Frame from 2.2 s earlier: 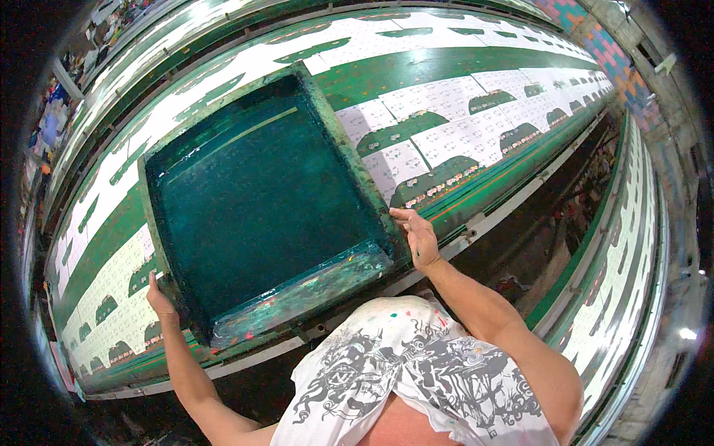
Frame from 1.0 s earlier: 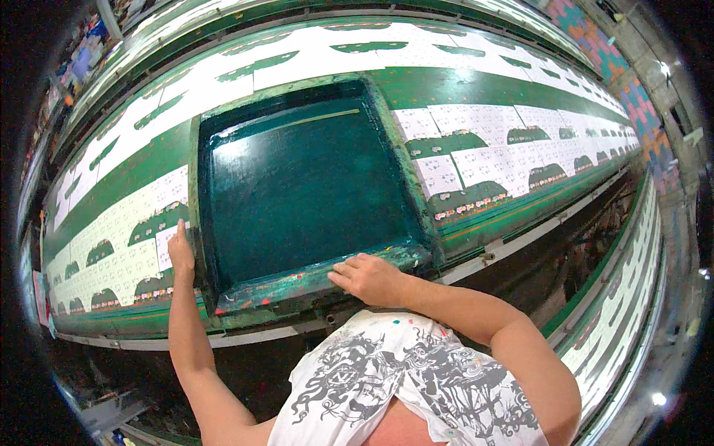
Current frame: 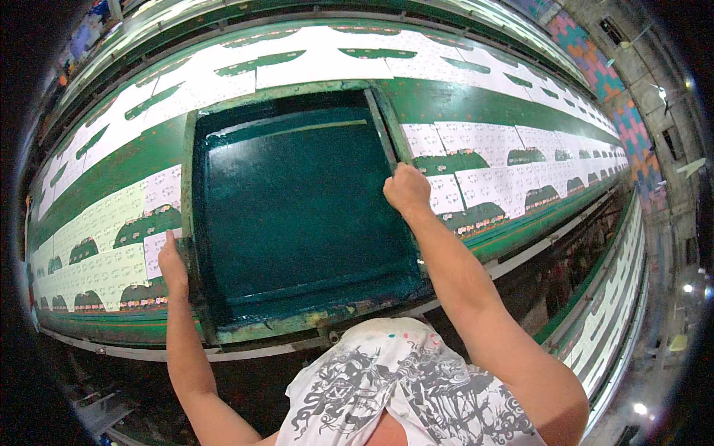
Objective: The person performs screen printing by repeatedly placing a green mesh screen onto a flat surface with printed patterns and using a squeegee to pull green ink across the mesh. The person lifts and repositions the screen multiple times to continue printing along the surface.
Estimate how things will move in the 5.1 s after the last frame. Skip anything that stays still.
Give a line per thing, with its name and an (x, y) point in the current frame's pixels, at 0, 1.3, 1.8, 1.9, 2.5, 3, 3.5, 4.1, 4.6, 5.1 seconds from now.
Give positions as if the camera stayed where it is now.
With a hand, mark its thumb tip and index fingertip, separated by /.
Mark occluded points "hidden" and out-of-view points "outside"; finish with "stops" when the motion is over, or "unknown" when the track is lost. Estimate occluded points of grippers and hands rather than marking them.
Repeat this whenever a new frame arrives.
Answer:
green mesh printing screen: (301, 206) (292, 187) (271, 198) (243, 217) (251, 299) (430, 230) (494, 192) (550, 179) (560, 157) (579, 152)
paint-spattered squeegee: (396, 165) (431, 335) stops
left hand: (168, 232)/(179, 240) (147, 228)/(168, 231) (100, 251)/(125, 254) (84, 285)/(103, 282) (149, 419)/(136, 403) (275, 376)/(234, 349) (370, 272)/(326, 256) (521, 221)/(485, 217) (524, 176)/(512, 177) (558, 152)/(554, 161)
right hand: (393, 179)/(400, 176) (395, 239)/(407, 211) (412, 200)/(390, 199) (393, 201)/(370, 196) (391, 216)/(360, 219) (511, 189)/(496, 196) (552, 183)/(537, 178) (583, 177)/(574, 173) (587, 164)/(578, 158) (594, 162)/(589, 160)

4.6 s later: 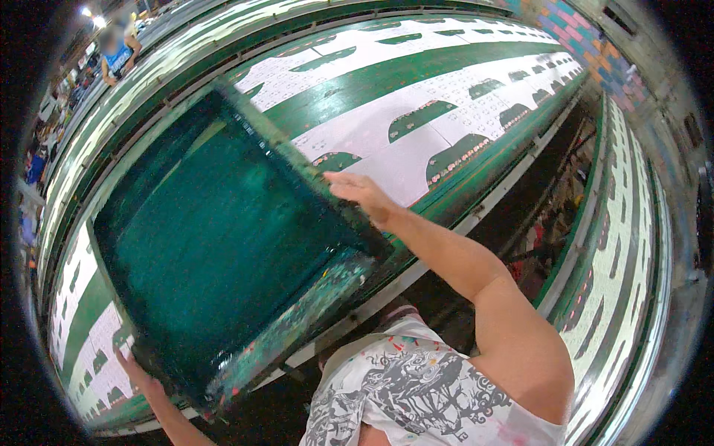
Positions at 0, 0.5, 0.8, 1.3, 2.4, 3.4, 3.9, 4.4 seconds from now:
green mesh printing screen: (223, 240) (366, 141) (393, 138) (407, 135) (393, 149) (399, 149) (390, 151) (389, 151)
paint-spattered squeegee: (296, 323) (296, 323) (296, 323) (296, 323) (435, 182) (420, 156) (369, 107) (365, 97)
left hand: (120, 346)/(135, 336) (224, 229)/(251, 232) (265, 216)/(276, 215) (291, 201)/(302, 205) (307, 184)/(303, 195) (312, 191)/(292, 199) (309, 206)/(287, 214) (310, 210)/(286, 218)
right hand: (334, 188)/(323, 179) (457, 122)/(447, 122) (481, 120)/(468, 122) (487, 125)/(479, 119) (453, 182)/(438, 181) (426, 159)/(410, 153) (376, 110)/(362, 107) (368, 100)/(358, 97)

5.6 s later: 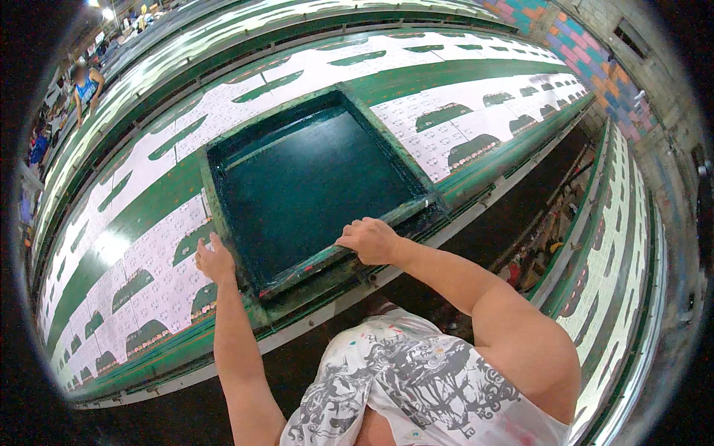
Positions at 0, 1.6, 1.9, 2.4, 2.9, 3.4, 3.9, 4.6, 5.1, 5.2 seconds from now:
green mesh printing screen: (315, 192) (325, 184) (348, 159) (439, 110) (478, 100) (488, 104) (459, 124) (478, 114) stops
paint-spattered squeegee: (351, 245) (500, 166) (500, 166) (500, 166) (500, 166) (500, 166) (504, 163) (503, 150) (499, 147) (493, 138)
left hand: (213, 233)/(200, 240) (195, 253)/(203, 272) (199, 227)/(219, 240) (318, 144)/(337, 155) (408, 122)/(407, 133) (430, 123)/(427, 131) (417, 142)/(409, 144) (436, 121)/(424, 134) (441, 120)/(418, 125) (440, 121)/(417, 126)
right hand: (355, 250)/(342, 244) (415, 147)/(402, 145) (430, 129)/(418, 124) (495, 94)/(481, 93) (524, 96)/(513, 96) (530, 100)/(518, 99) (528, 147)/(524, 140) (519, 143)/(509, 141) (511, 142)/(503, 135) (504, 134)/(496, 128)

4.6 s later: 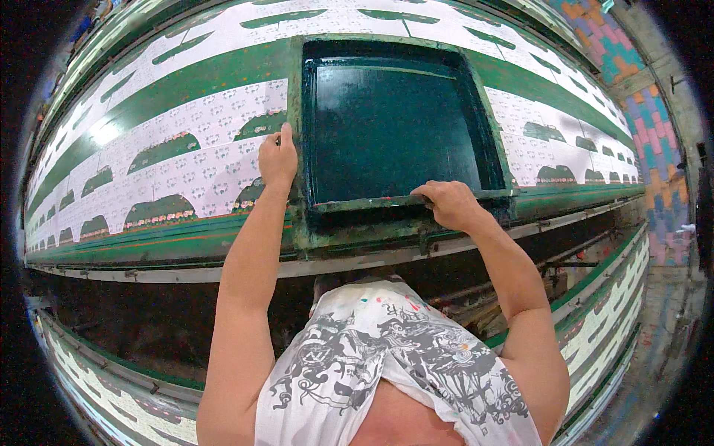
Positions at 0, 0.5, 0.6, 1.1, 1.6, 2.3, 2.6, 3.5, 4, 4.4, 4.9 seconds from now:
green mesh printing screen: (393, 128) (389, 127) (392, 128) (389, 131) (388, 129) (391, 134) (392, 135) (383, 134) (407, 127) (404, 129) (422, 124)
paint-spattered squeegee: (413, 201) (405, 193) (404, 175) (388, 87) (386, 68) (397, 119) (405, 173) (412, 220) stops
left hand: (284, 125)/(280, 138) (286, 127)/(256, 126) (285, 128)/(256, 128) (274, 140)/(248, 138) (269, 146)/(243, 144) (274, 134)/(250, 133) (276, 129)/(252, 129) (264, 134)/(246, 142) (259, 139)/(242, 159) (252, 142)/(247, 171) (239, 133)/(242, 148)
right hand: (431, 205)/(415, 194) (419, 197)/(403, 181) (414, 178)/(400, 163) (396, 88)/(383, 79) (393, 68)/(384, 62) (404, 121)/(398, 113) (416, 177)/(405, 168) (467, 193)/(468, 175) (489, 162)/(492, 142) (505, 158)/(500, 148) (522, 136)/(509, 125)

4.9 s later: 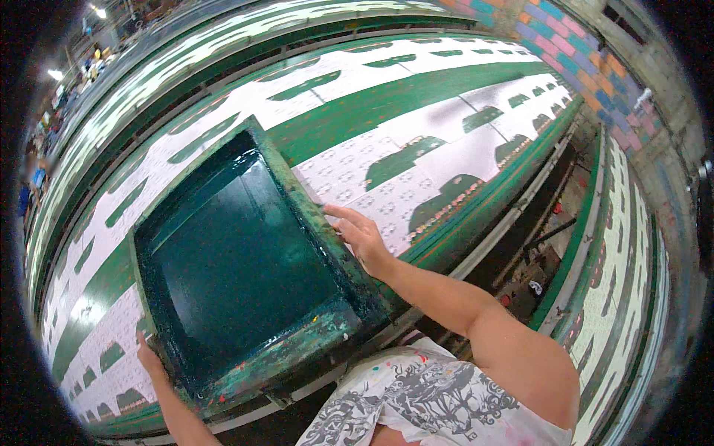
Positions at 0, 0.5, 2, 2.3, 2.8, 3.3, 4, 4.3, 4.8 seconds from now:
green mesh printing screen: (245, 265) (370, 173) (457, 139) (435, 159) (449, 152) (452, 150) (444, 151) stops
paint-spattered squeegee: (288, 355) (288, 355) (288, 355) (500, 196) (487, 188) (492, 196) (427, 122) (411, 105) (418, 110)
left hand: (139, 332)/(152, 336) (194, 251)/(227, 257) (364, 189)/(360, 198) (362, 192)/(362, 209) (384, 176)/(367, 189) (385, 176)/(363, 184) (385, 188)/(365, 195) (384, 192)/(363, 201) (383, 193)/(361, 201)
right hand: (339, 220)/(326, 209) (454, 128)/(435, 127) (511, 134)/(504, 124) (515, 197)/(508, 187) (503, 184)/(490, 182) (504, 191)/(492, 185) (429, 122)/(420, 118) (417, 107)/(405, 104) (423, 113)/(416, 110)

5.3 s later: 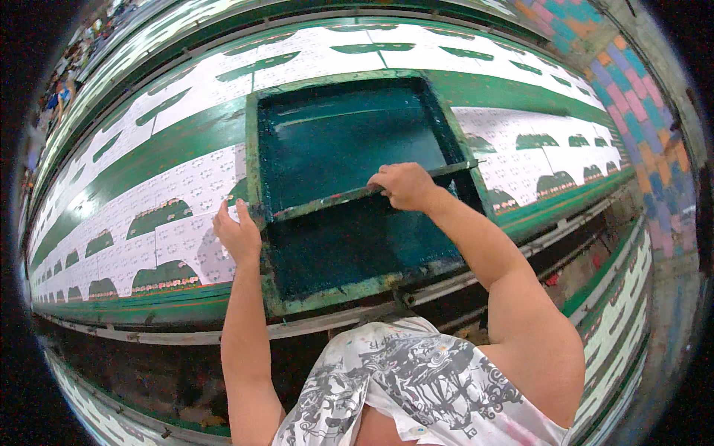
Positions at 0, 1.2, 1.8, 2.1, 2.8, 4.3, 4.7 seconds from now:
green mesh printing screen: (359, 181) (354, 177) (372, 171) (379, 170) (475, 146) (559, 146) (533, 153)
paint-spattered squeegee: (375, 190) (408, 266) stops
left hand: (239, 201)/(225, 202) (231, 206)/(215, 214) (236, 207)/(230, 230) (232, 206)/(229, 228) (299, 163)/(290, 156) (503, 149)/(500, 159) (496, 151)/(494, 165)
right hand: (386, 193)/(376, 186) (465, 201)/(465, 175) (488, 177)/(477, 169) (498, 175)/(482, 168) (554, 136)/(537, 127) (597, 155)/(584, 148) (588, 184)/(587, 177)

